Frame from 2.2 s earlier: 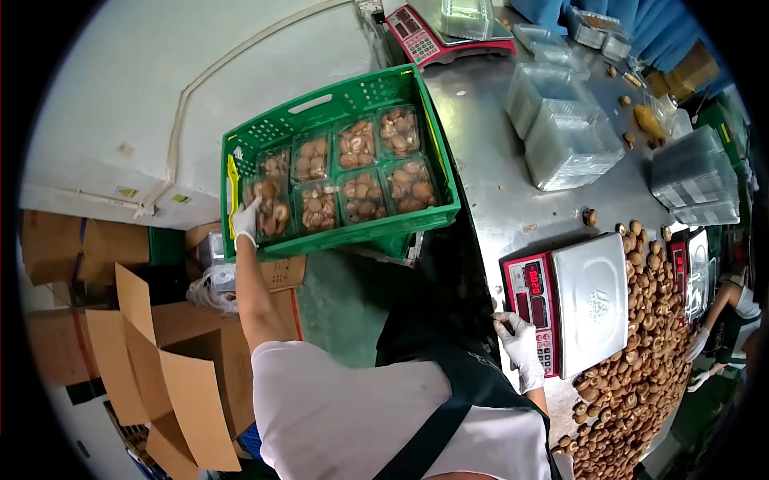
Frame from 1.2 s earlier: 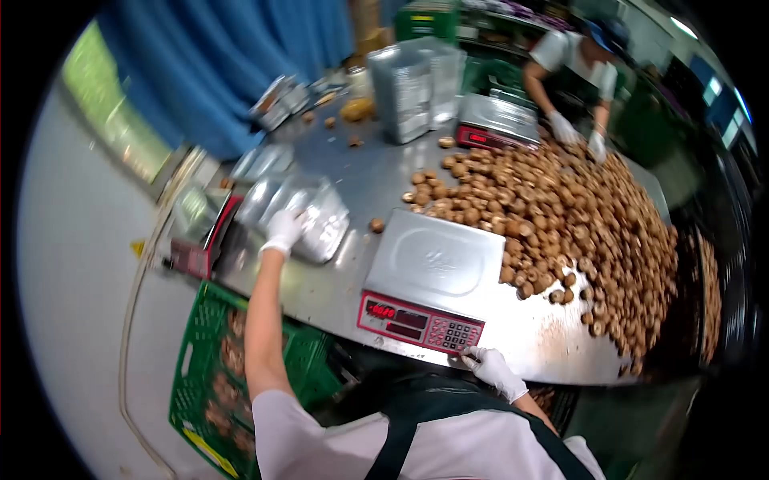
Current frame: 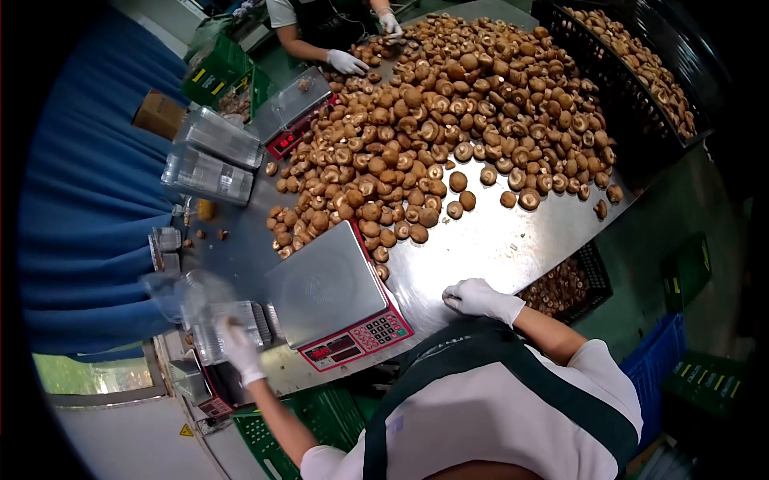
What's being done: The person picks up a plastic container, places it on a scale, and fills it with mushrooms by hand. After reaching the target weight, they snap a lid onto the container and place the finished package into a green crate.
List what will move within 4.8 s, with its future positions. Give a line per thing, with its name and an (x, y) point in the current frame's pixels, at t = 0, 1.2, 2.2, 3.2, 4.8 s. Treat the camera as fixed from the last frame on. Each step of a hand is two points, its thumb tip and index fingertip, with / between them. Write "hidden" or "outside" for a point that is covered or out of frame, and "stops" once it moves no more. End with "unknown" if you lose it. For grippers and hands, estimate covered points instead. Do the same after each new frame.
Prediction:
open clear plastic clamshell container: (198, 306) (313, 299) stops
left hand: (234, 327)/(229, 314) (379, 182)/(352, 182) (449, 278)/(442, 256) (448, 286)/(439, 274) (435, 241)/(428, 228)
right hand: (448, 301)/(446, 299) (388, 172)/(378, 154) (468, 249)/(463, 236) (456, 195)/(454, 182) (485, 219)/(466, 235)

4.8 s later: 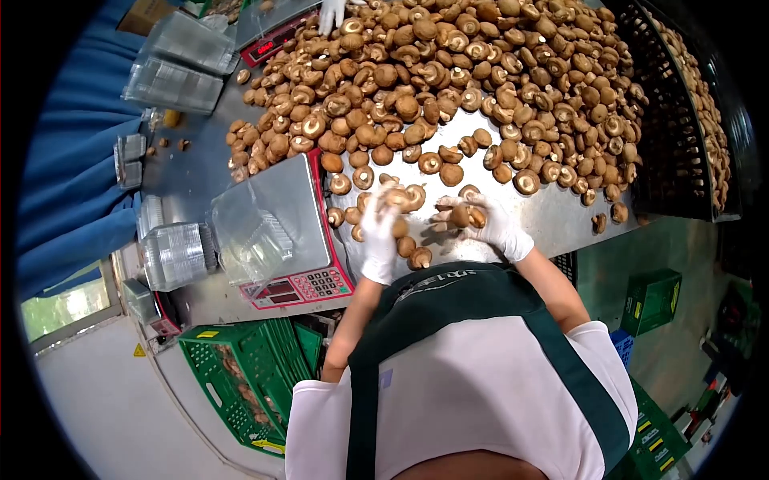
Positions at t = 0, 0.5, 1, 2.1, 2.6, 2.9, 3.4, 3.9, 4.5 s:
small handful of brown mushrooms: (463, 214) (499, 234) hidden hidden hidden hidden hidden hidden hidden
handful of brown mushrooms: hidden hidden hidden hidden hidden (418, 247) (425, 248) (480, 214) (481, 208)
left hand: (400, 206)/(397, 186) (406, 210)/(404, 195) (360, 220)/(350, 200) (379, 241)/(365, 224) (375, 230)/(361, 216) (412, 258)/(394, 225) (413, 260)/(396, 229) (413, 176)/(387, 140) (410, 191)/(404, 176)
right hand: (468, 195)/(441, 205) (510, 246)/(497, 227) (552, 228)/(545, 216) (516, 256)/(507, 248) (502, 245)/(495, 239) (425, 229)/(409, 236) (431, 246)/(408, 236) (501, 200)/(465, 201) (500, 207)/(472, 197)

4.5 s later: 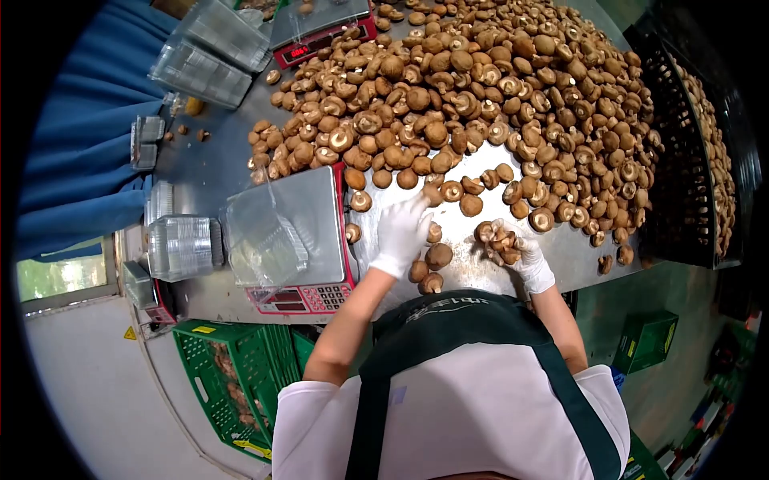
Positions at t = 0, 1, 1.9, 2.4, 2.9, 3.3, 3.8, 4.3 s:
handful of brown mushrooms: (499, 242) (498, 237) (481, 245) (481, 246) (473, 248) (473, 242) (478, 241) (490, 239)
left hand: (431, 218)/(427, 202) (436, 173)/(416, 144) (392, 174)/(365, 147) (400, 190)/(389, 170) (451, 249)/(457, 223) (437, 178)/(404, 158) (419, 175)/(415, 150) (425, 160)/(425, 143)
right hand: (518, 243)/(491, 230) (518, 218)/(493, 226) (499, 249)/(482, 239) (510, 231)/(467, 219) (495, 230)/(464, 228) (499, 229)/(489, 227) (504, 229)/(486, 225) (523, 231)/(485, 214)

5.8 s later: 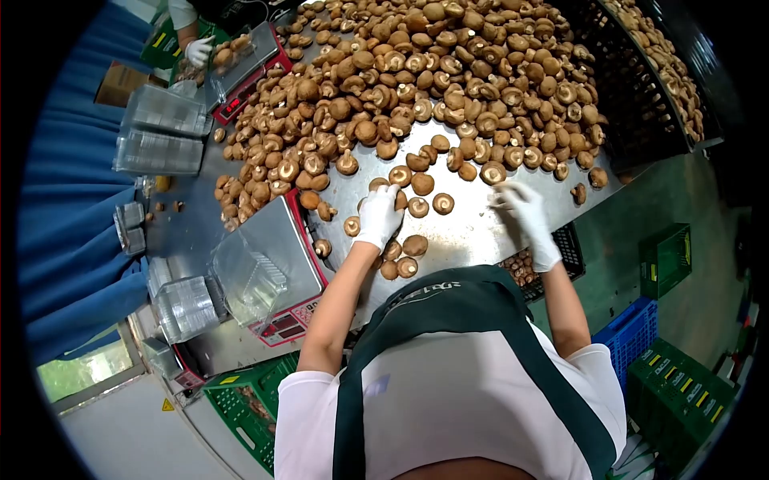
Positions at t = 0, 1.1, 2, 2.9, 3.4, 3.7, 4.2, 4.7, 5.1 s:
brown shiitake mushroom: hidden hidden hidden hidden hidden (393, 177) (579, 216) hidden hidden
left hand: (404, 210)/(398, 187) (413, 198)/(408, 170) (411, 210)/(396, 181) (388, 218)/(369, 194) (383, 267)/(356, 243) (387, 252)/(355, 233) (367, 161)/(342, 141) (404, 180)/(401, 168) (398, 197)/(392, 185)
right hand: (505, 190)/(498, 188) (461, 189)/(471, 158) (466, 183)/(455, 170) (413, 195)/(399, 167) (386, 191)/(381, 184) (385, 176)/(379, 172) (572, 220)/(570, 207) (494, 160)/(494, 148) (384, 131)/(374, 124)

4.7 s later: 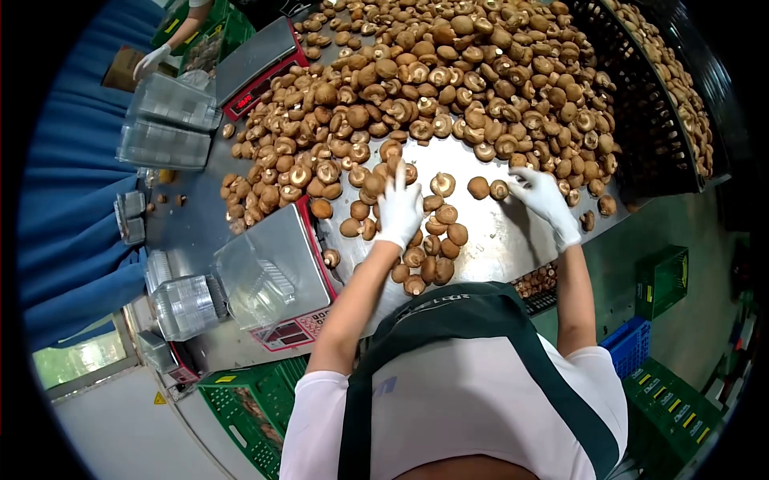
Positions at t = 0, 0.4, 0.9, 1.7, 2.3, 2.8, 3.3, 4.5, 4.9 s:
left hand: (419, 197)/(417, 184) (413, 215)/(407, 201) (430, 196)/(416, 171) (374, 190)/(375, 187) (368, 322)/(363, 325) (367, 343)/(366, 341) (371, 321)/(378, 313) (408, 220)/(378, 192) (413, 295)/(380, 256)
right hand: (511, 186)/(512, 172) (402, 145)/(392, 136) (457, 164)/(450, 162) (519, 211)/(511, 213) (569, 220)/(572, 214) (461, 197)/(460, 177) (462, 251)/(461, 241) (476, 228)/(492, 196) (470, 275)/(481, 228)

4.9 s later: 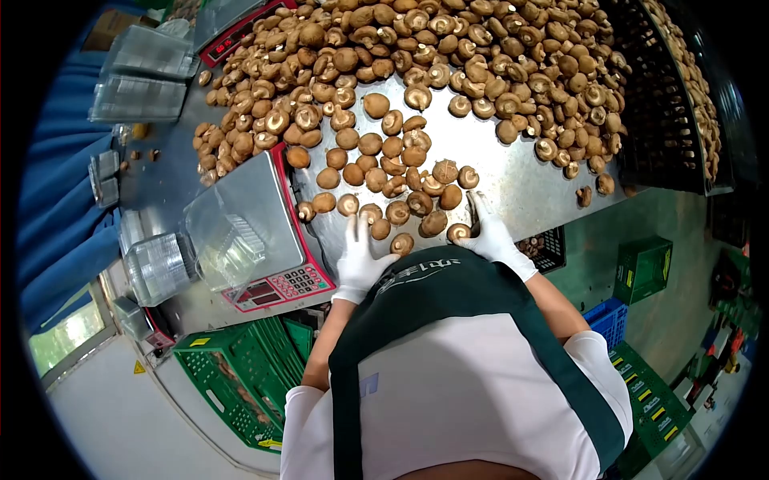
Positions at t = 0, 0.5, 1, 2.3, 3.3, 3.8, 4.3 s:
open clear plastic clamshell container: (227, 242) (227, 242) (227, 242) (227, 242) (222, 248) (212, 257) (212, 257)
large handful of brown mushrooms: (396, 170) (404, 177) (384, 131) (341, 144) (246, 245) stops
left hand: (394, 256)/(360, 211) (413, 236)/(369, 182) (384, 161)/(334, 118) (349, 173)/(291, 139) (200, 276)/(184, 261) (181, 275)/(171, 262) (184, 278)/(175, 268)
right hand: (457, 238)/(473, 189) (435, 228)/(451, 170) (410, 165)/(424, 100) (361, 168)/(344, 114) (230, 262)/(212, 218) (216, 248)/(213, 223) (199, 247)/(191, 228)

